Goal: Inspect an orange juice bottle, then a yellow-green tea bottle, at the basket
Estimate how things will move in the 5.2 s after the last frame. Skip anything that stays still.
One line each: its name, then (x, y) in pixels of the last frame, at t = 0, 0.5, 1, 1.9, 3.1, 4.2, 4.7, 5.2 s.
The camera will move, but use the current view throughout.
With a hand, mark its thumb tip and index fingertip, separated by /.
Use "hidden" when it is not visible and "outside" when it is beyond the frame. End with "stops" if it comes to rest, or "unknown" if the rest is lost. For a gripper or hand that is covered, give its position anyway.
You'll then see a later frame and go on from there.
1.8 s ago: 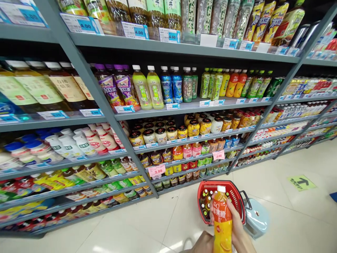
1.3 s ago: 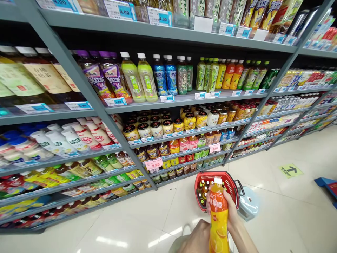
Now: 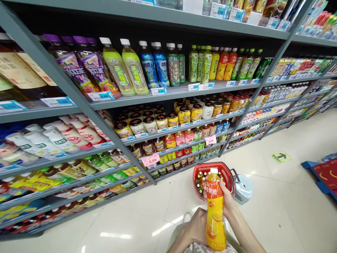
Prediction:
orange juice bottle: (215, 209) (215, 208) (215, 206) (215, 204) (215, 202) (216, 202) stops
left hand: (220, 241)/(209, 228) (218, 243)/(209, 230) (216, 238)/(208, 227) (221, 238)/(206, 226) (215, 231)/(211, 219) (211, 234)/(211, 215) (211, 235)/(213, 209) (211, 234)/(213, 208)

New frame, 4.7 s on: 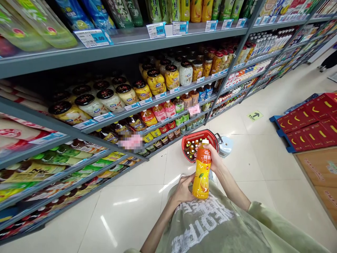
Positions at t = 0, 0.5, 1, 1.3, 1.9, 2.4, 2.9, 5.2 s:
orange juice bottle: (202, 170) (202, 170) (204, 169) (205, 170) (206, 170) (207, 170) (207, 169) (206, 163)
right hand: (203, 146)/(200, 146) (204, 146)/(200, 145) (206, 145)/(203, 144) (210, 147)/(207, 144) (210, 145)/(208, 144) (211, 144)/(208, 143) (212, 147)/(210, 143) (217, 140)/(212, 139)

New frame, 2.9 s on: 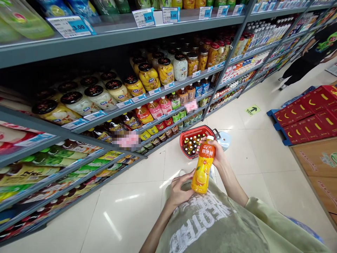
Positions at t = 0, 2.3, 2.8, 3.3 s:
orange juice bottle: (203, 166) (201, 160) (201, 148) (220, 125)
right hand: (208, 143)/(205, 139) (212, 137)/(207, 136) (214, 125)/(209, 127) (227, 103)/(223, 107)

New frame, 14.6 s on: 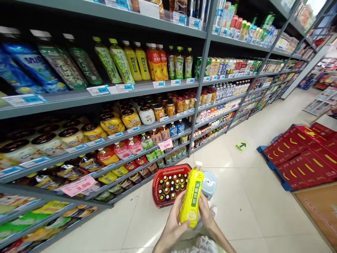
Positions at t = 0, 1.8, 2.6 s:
yellow-green tea bottle: (192, 197) (190, 204) (186, 204)
left hand: (189, 220)/(185, 191) (197, 239)/(183, 201) (195, 241)/(177, 206)

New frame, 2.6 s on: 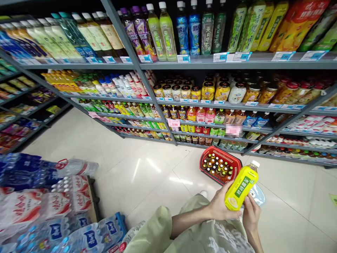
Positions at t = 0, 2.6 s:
yellow-green tea bottle: (242, 186) (213, 186)
left hand: (242, 217)/(234, 180) (207, 183)/(223, 192)
right hand: (244, 196)/(240, 189) (234, 195)/(227, 187)

